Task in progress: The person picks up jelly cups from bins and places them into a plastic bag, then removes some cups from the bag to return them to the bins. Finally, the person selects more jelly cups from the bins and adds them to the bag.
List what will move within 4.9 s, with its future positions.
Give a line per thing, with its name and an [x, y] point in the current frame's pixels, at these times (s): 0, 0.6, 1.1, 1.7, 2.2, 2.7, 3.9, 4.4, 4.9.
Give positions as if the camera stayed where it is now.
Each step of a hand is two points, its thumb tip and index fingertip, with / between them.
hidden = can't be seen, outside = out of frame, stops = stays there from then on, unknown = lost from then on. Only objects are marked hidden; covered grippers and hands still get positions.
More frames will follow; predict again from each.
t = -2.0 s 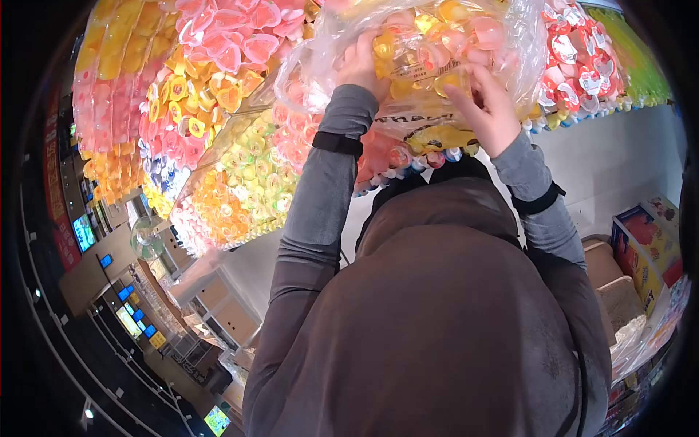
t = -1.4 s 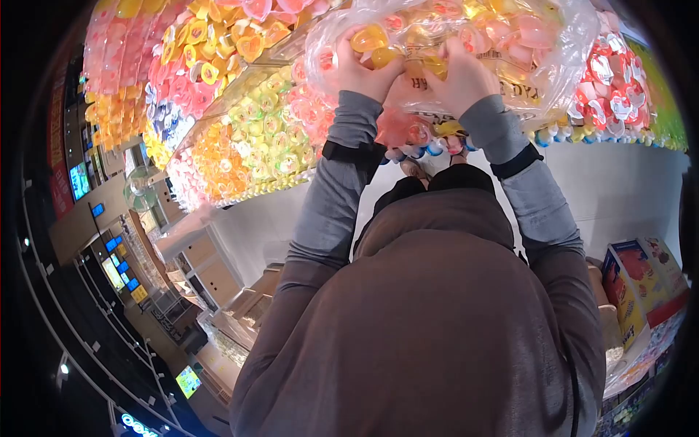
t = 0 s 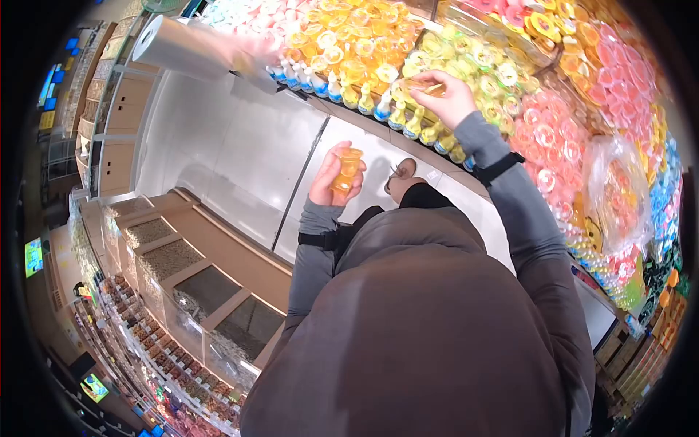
handful of orange jelly cups: [346, 169] [318, 80] [330, 49] [347, 45] hidden hidden hidden hidden hidden
orange jelly cup: [422, 85] [374, 56] [370, 55] [372, 58] hidden hidden hidden hidden hidden
left hand: [335, 160]/[348, 144] [317, 73]/[309, 71] [340, 53]/[330, 45] [355, 50]/[350, 41] [299, 36]/[300, 31] [286, 32]/[288, 28] outside [331, 12]/[332, 10] [331, 10]/[329, 13]
right hand: [414, 94]/[418, 81] [371, 60]/[381, 52] [374, 66]/[382, 59] [371, 66]/[380, 62] [383, 34]/[395, 24] [367, 33]/[381, 19] [345, 40]/[375, 20] [392, 77]/[396, 62] [368, 66]/[381, 54]

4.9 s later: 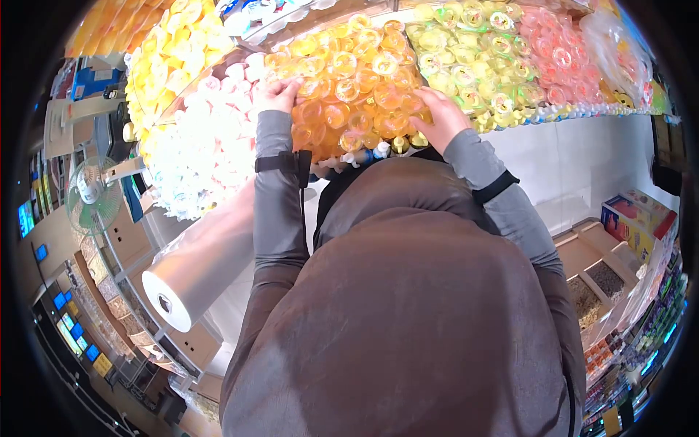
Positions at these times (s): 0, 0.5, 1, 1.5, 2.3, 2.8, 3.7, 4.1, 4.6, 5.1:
left hand: [300, 80]/[299, 83] [292, 87]/[294, 88] [297, 81]/[296, 86] [313, 92]/[301, 87] [384, 110]/[374, 101] [383, 114]/[368, 99] [399, 106]/[385, 101] [463, 71]/[456, 61] [632, 78]/[634, 70] [628, 68]/[624, 53]
right hand: [418, 116]/[418, 93] [409, 111]/[404, 91] [410, 116]/[409, 90] [410, 116]/[409, 91] [412, 109]/[413, 98] [435, 115]/[425, 87] [583, 183]/[583, 170] [604, 202]/[606, 194] [645, 179]/[646, 172] [655, 106]/[658, 97]

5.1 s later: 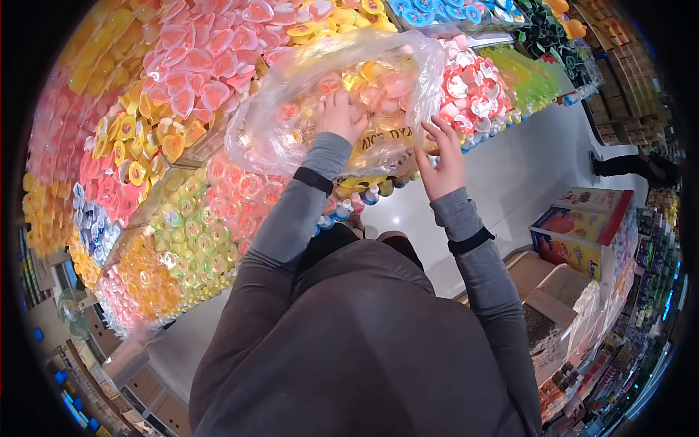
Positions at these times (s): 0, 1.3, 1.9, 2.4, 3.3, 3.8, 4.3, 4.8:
clear plastic bag with smiley print: [341, 104] outside [551, 19] [558, 21] [456, 71] [451, 65] stops
handful of pink jelly cups: hidden hidden hidden hidden hidden [451, 64] [451, 49] [344, 202]
pink jelly cup: hidden hidden hidden hidden hidden [489, 69] [508, 66] [352, 130]
left hand: [363, 118]/[347, 97] outside outside outside [407, 60]/[394, 46] [452, 69]/[451, 59] [462, 62]/[445, 43] [325, 194]/[346, 175]
right hand: [420, 150]/[425, 125] outside [590, 6]/[592, 11] [596, 14]/[594, 15] [501, 62]/[491, 53] [487, 77]/[483, 62] [512, 58]/[508, 50] [357, 145]/[340, 121]

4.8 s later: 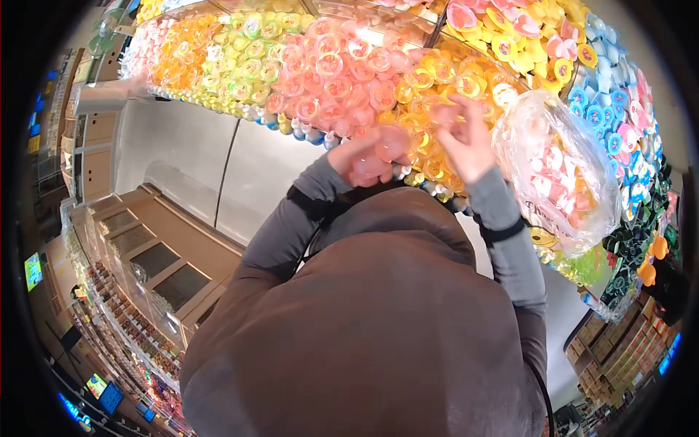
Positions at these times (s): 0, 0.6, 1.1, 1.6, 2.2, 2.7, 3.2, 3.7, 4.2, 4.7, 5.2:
clear plastic bag with smiley print: [555, 173] [555, 173] [555, 173] [555, 173] [555, 173] [555, 173] [555, 173] [555, 173] [555, 173] [568, 194] [567, 197]
handful of pink jelly cups: [379, 153] [296, 117] [323, 106] [285, 88] [276, 78] hidden hidden hidden hidden hidden hidden
pink jelly cup: [448, 116] [381, 81] [363, 73] hidden hidden hidden hidden hidden hidden hidden hidden
left hand: [374, 131]/[403, 138] [295, 104]/[306, 91] [337, 118]/[334, 82] [290, 90]/[288, 73] [278, 82]/[280, 66] [293, 95]/[289, 71] [308, 99]/[306, 73] [301, 98]/[298, 84] [389, 91]/[393, 77] [552, 172]/[564, 159] [531, 194]/[540, 176]
right hand: [437, 130]/[447, 101] [384, 84]/[390, 66] [333, 116]/[351, 93] [353, 85]/[364, 53] [347, 83]/[364, 50] [366, 130]/[370, 104] [369, 137]/[370, 117] [407, 157]/[407, 138] [549, 204]/[554, 190] [559, 229]/[564, 217] [563, 227]/[575, 220]

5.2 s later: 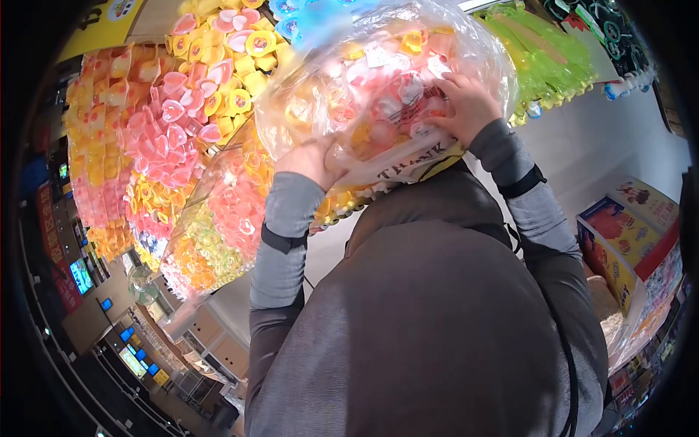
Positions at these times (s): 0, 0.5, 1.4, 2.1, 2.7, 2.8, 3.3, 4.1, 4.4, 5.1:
clear plastic bag with smiley print: [388, 93] [393, 96] [390, 105] [355, 130] stops
yellow jelly cup: hidden hidden [399, 147] [365, 150] hidden hidden hidden hidden hidden hidden
pink jelly cup: hidden hidden [373, 141] [250, 268] [251, 314] [249, 310] [198, 256] hidden hidden hidden
orange jelly cup: hidden hidden hidden [268, 284] [266, 324] [263, 321] [207, 270] hidden hidden [209, 275]
pink jelly cup: hidden hidden hidden hidden [257, 271] [252, 272] [250, 229] [256, 236] [250, 240] [227, 279]
left hand: [340, 163]/[332, 137] [383, 145]/[381, 122] [380, 149]/[372, 123] [238, 272]/[249, 261] [250, 320]/[253, 308] [247, 317]/[250, 304] [197, 261]/[200, 248] [221, 201]/[221, 193] [201, 225]/[200, 213] [214, 278]/[205, 265]
right hand: [433, 110]/[438, 81] [425, 106]/[427, 90] [402, 156]/[404, 143] [361, 152]/[357, 122] [233, 269]/[231, 251] [229, 267]/[230, 254] [231, 216]/[237, 207] [239, 220]/[244, 202] [230, 225]/[237, 206] [217, 272]/[219, 261]

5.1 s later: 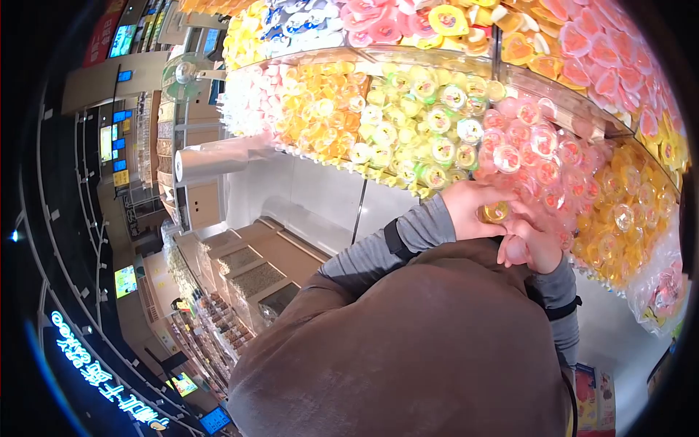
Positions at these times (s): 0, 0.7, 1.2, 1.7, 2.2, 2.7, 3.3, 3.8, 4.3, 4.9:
orange jelly cup: [495, 212] [290, 129] [288, 130] [286, 155] [265, 140] [263, 137] [261, 133] [280, 152] [266, 119] [293, 126]
pink jelly cup: [517, 249] [375, 185] [352, 203] [385, 243] [393, 243] [350, 214] [308, 165] [300, 158] [319, 175] [318, 177]
left hand: [506, 228]/[515, 195] [297, 132]/[287, 121] [293, 134]/[288, 123] [290, 159]/[283, 149] [268, 141]/[259, 136] [283, 114]/[277, 103] [252, 124]/[264, 119] [269, 148]/[289, 142] [275, 121]/[267, 109] [297, 132]/[297, 119]
right hand: [514, 223]/[503, 198] [365, 189]/[378, 171] [342, 199]/[357, 185] [379, 239]/[384, 228] [384, 240]/[394, 227] [341, 212]/[356, 197] [302, 174]/[309, 154] [298, 156]/[304, 149] [317, 171]/[322, 165] [317, 176]/[323, 167]

